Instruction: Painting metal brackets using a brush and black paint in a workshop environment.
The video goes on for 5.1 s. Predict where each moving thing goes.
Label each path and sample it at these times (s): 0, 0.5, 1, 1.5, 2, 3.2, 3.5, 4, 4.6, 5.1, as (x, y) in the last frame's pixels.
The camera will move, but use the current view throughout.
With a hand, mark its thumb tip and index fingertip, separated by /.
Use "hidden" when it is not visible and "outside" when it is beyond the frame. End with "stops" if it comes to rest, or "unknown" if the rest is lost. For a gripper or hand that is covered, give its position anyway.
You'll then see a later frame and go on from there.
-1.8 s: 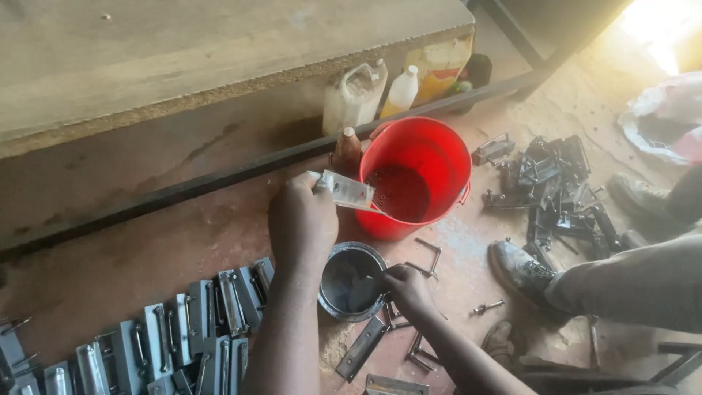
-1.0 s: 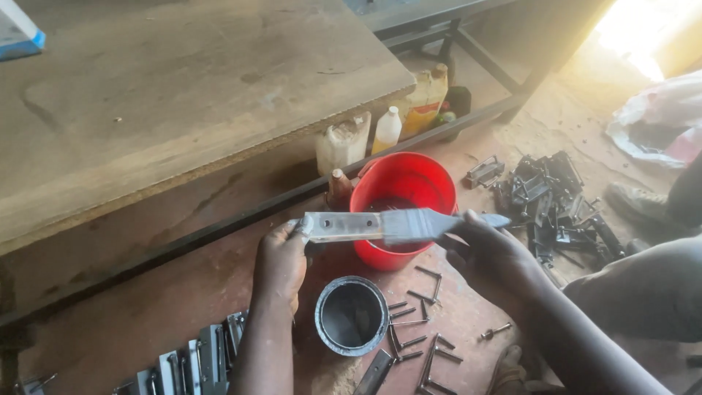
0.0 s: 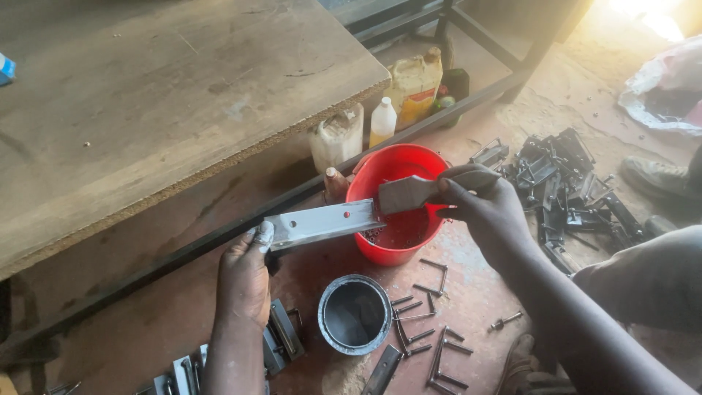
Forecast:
metal angle bracket with holes: (324, 224) (354, 247) (321, 232) (356, 243) (350, 232) (345, 228) (347, 226) (331, 234) (329, 244) (339, 271)
flat paintbrush: (430, 189) (385, 218) (442, 192) (398, 227) (426, 220) (449, 183) (423, 193) (426, 208) (440, 198) (416, 210)
left hand: (270, 219)/(278, 219) (314, 229)/(327, 228) (269, 230)/(281, 236) (333, 241)/(345, 242) (309, 232)/(318, 226) (304, 231)/(314, 228) (302, 228)/(313, 223) (303, 237)/(305, 228) (312, 255)/(321, 253) (311, 261)/(324, 259)
right hand: (439, 177)/(440, 176) (402, 210)/(393, 209) (457, 178)/(445, 191) (406, 207)/(401, 224) (432, 198)/(429, 210) (463, 165)/(454, 174) (436, 183)/(429, 185) (438, 176)/(429, 187) (463, 164)/(452, 188) (434, 186)/(430, 200)

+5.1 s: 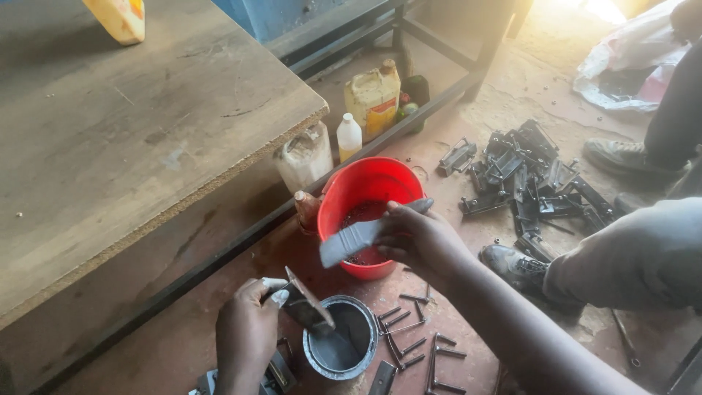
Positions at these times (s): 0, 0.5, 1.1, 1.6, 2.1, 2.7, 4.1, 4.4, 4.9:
metal angle bracket with holes: (307, 302) (295, 275) (315, 273) (354, 313) (318, 279) (284, 278) (290, 265) (290, 265) (311, 276)
flat paintbrush: (373, 230) (380, 257) (354, 237) (357, 239) (355, 234) (379, 250) (384, 230) (390, 229) (349, 254)
left hand: (276, 296)/(291, 291) (251, 277)/(250, 267) (271, 280)/(270, 270) (327, 303)/(327, 305) (281, 282)/(283, 271) (239, 286)/(236, 280) (239, 282)/(236, 278) (236, 282)/(232, 277) (272, 280)/(272, 271)
right hand: (387, 205)/(386, 219) (391, 236)/(391, 242) (371, 218)/(371, 222) (360, 213)/(359, 220) (364, 217)/(355, 230) (385, 234)/(379, 246) (392, 212)/(386, 218) (400, 209)/(398, 214) (357, 236)/(356, 246)

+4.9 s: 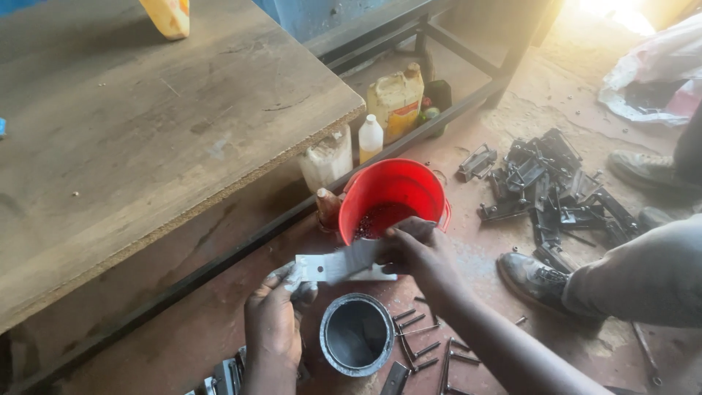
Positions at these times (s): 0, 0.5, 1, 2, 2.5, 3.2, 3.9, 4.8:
metal angle bracket with holes: (338, 269) (370, 284) (343, 276) (309, 270) (327, 275) (335, 276) (325, 283) (346, 282)
flat paintbrush: (378, 248) (372, 246) (437, 252) (422, 240) (423, 224) (449, 309) hidden (433, 312)
square metal U-bolt: (426, 301) (426, 301) (426, 301) (426, 301) (426, 301) (438, 284) (425, 299) (364, 288)
left hand: (300, 270)/(300, 262) (338, 278)/(348, 269) (295, 270)/(297, 260) (264, 277)/(262, 270) (288, 279)/(293, 266) (308, 273)/(314, 270) (299, 277)/(307, 271) (313, 270)/(311, 261)
right hand: (387, 231)/(386, 241) (379, 226)/(374, 233) (442, 236)/(445, 246) (425, 216)/(425, 229) (420, 239)/(409, 234) (451, 310)/(449, 311) (439, 307)/(445, 305) (391, 264)/(390, 266)

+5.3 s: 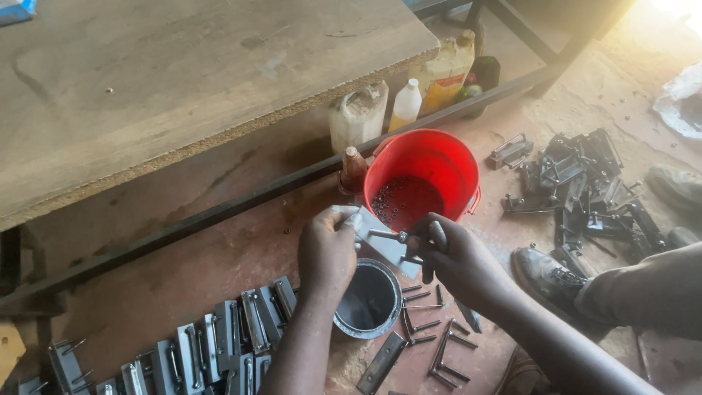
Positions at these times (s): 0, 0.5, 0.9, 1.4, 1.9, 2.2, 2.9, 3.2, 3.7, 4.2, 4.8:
metal angle bracket with holes: (378, 238) (405, 267) (418, 310) (431, 227) (415, 234) (411, 239) (354, 270) (354, 274) (349, 289) (350, 298) (364, 269)
flat paintbrush: (456, 287) (466, 226) (453, 265) (480, 286) (449, 306) (447, 309) (446, 233) (417, 255) (396, 268) (416, 253) (465, 197)
square metal U-bolt: (404, 246) (413, 238) (450, 298) (436, 228) (421, 240) (418, 245) hidden hidden hidden hidden hidden
left hand: (355, 217)/(354, 212) (401, 251)/(410, 246) (433, 303)/(440, 306) (399, 254)/(388, 263) (411, 236)/(429, 268) (420, 238)/(418, 276) (364, 262)/(336, 299) (359, 274)/(324, 290) (376, 280)/(329, 301) (371, 277)/(312, 300) (367, 269)/(353, 306)
right hand: (414, 245)/(405, 240) (440, 225)/(431, 217) (450, 275)/(433, 288) (445, 237)/(444, 233) (415, 248)/(413, 248) (411, 254)/(409, 257) (454, 210)/(438, 230) (429, 241)/(426, 246) (401, 269)/(398, 263) (418, 262)/(411, 245) (477, 178)/(475, 207)

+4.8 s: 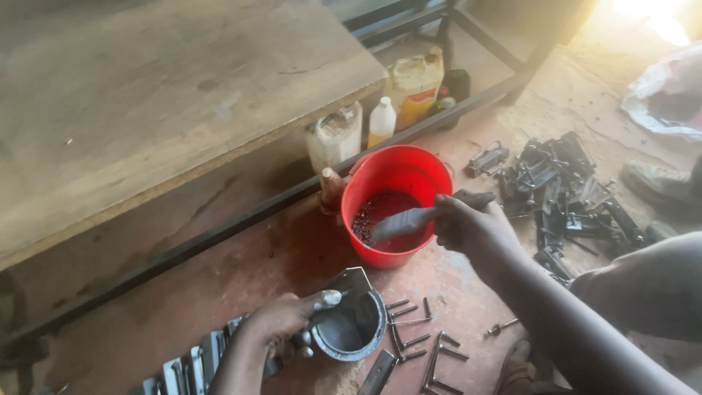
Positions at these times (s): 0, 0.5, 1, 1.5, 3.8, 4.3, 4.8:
metal angle bracket with holes: (338, 292) (364, 266) (293, 227) (290, 227) (296, 224) (322, 306) (338, 304)
flat paintbrush: (426, 216) (461, 181) (401, 228) (423, 231) (419, 223) (453, 258) (446, 342)
square metal U-bolt: hidden hidden (310, 214) (305, 212) (314, 209) (325, 270) (333, 313)
left hand: (341, 292)/(329, 330) (372, 294)/(352, 264) (328, 268)/(272, 225) (322, 265)/(262, 220) (360, 268)/(274, 196) (329, 306)/(303, 332) (333, 285)/(332, 339)
right hand: (436, 197)/(436, 225) (480, 164)/(475, 186) (413, 209)/(425, 222) (427, 221)/(437, 233) (440, 207)/(435, 211) (444, 231)/(444, 237) (402, 325)/(407, 318)

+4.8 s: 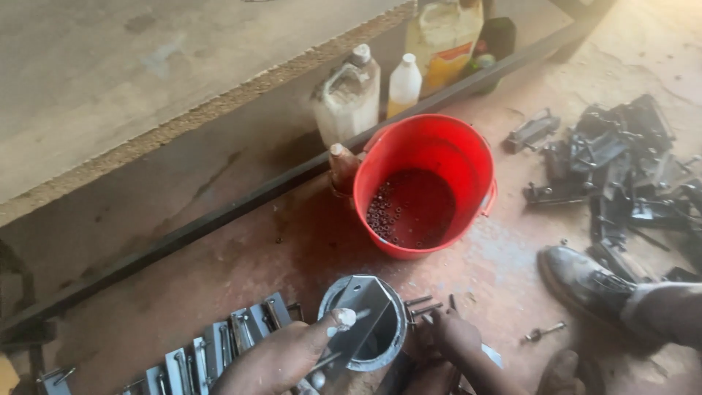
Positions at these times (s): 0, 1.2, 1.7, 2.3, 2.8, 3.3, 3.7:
metal angle bracket with holes: (349, 324) (360, 279) (395, 292) (402, 282) (409, 292) (431, 305) (431, 310)
flat paintbrush: (477, 349) (496, 338) (612, 378) (531, 361) (534, 390) outside hidden
square metal U-bolt: (342, 335) (370, 286) (392, 343) (399, 330) (402, 345) (423, 358) hidden
square metal U-bolt: (432, 315) (435, 325) (549, 317) (464, 297) (428, 302) (426, 305) (432, 330)
left hand: (343, 301)/(341, 365) (366, 299)/(343, 303) (401, 359)/(362, 282) (409, 352)/(377, 278) (412, 362)/(382, 272) (421, 369)/(400, 294) (411, 337)/(391, 309)
right hand: (426, 326)/(431, 317) (440, 318)/(446, 320) (536, 298)/(528, 278) (461, 280)/(460, 295) (439, 296)/(439, 299) (428, 329)/(421, 301) (432, 323)/(470, 323)

